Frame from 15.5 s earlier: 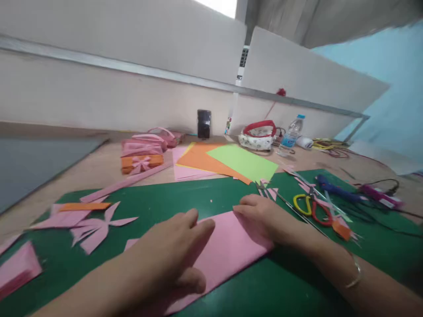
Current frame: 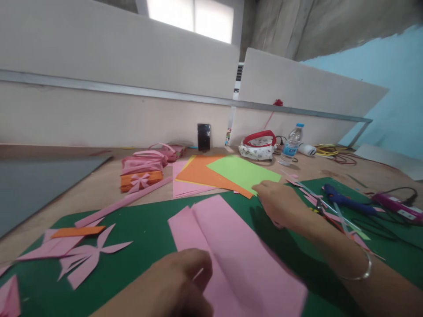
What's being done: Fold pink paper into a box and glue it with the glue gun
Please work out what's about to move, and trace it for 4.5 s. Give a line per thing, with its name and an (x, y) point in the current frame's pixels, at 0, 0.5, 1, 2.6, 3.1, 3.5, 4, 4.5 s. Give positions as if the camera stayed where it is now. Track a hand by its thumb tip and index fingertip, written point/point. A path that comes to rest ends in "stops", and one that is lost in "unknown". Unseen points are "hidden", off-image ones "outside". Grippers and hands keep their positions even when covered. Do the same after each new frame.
pink paper sheet: (231, 257) (222, 263) (203, 267) (201, 228) (192, 230) (200, 234) (191, 247) (192, 246)
left hand: (203, 301)/outside (177, 293)/(196, 268) (177, 283)/(187, 280) unknown
right hand: (268, 199)/(258, 200) (249, 237)/(235, 238) outside/(222, 314) (236, 239)/(236, 242) (235, 225)/(236, 231) (230, 224)/(238, 226) (233, 226)/(234, 232) (236, 226)/(237, 231)

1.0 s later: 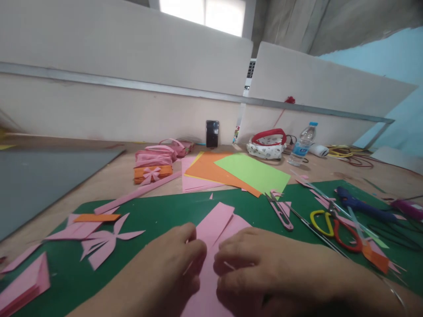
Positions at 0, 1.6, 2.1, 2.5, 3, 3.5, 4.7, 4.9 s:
pink paper sheet: (211, 260) (210, 222) (201, 223) (208, 228) (200, 239) (200, 239) (203, 232) (204, 233)
right hand: outside/(231, 306) (244, 235)/(244, 238) (245, 222)/(245, 227) (238, 221)/(245, 223) (241, 222)/(241, 228) (244, 223)/(245, 228) stops

